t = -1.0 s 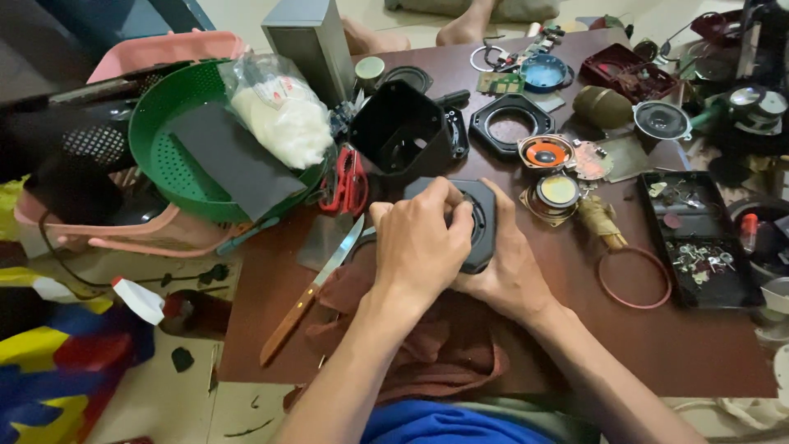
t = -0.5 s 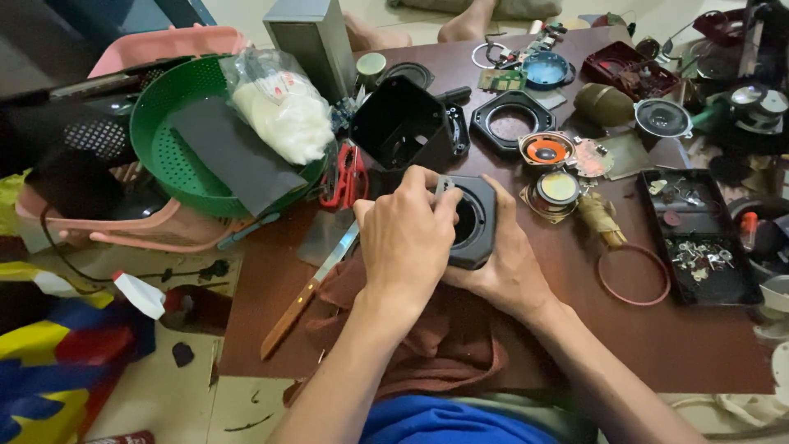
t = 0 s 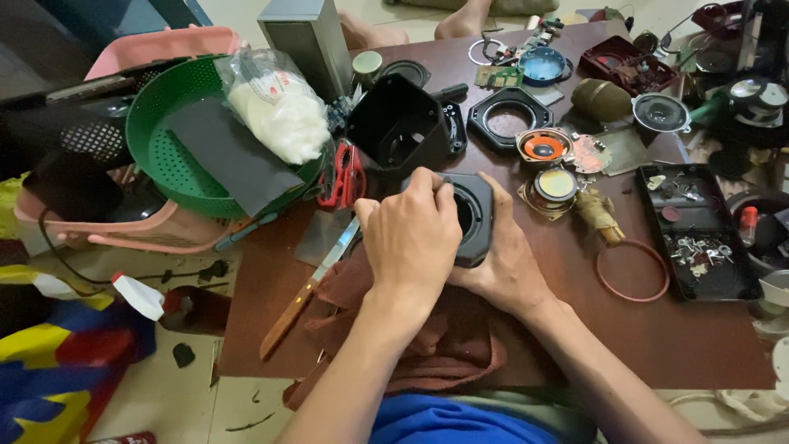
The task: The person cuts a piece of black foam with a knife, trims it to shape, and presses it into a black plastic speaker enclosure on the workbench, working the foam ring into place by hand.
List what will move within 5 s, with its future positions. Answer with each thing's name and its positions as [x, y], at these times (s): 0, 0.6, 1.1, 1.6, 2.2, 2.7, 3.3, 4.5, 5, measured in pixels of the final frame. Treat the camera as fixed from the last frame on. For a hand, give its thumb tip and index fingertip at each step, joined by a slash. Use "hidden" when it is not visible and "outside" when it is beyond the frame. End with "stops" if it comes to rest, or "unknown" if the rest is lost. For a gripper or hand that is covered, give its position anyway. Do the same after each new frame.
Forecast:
left hand: [448, 186]/[439, 191] [452, 184]/[443, 188] [449, 183]/[440, 185] [451, 185]/[442, 187] [461, 189]/[449, 194] [459, 192]/[447, 197] [463, 192]/[451, 196] [453, 193]/[442, 195] [464, 199]/[452, 201]

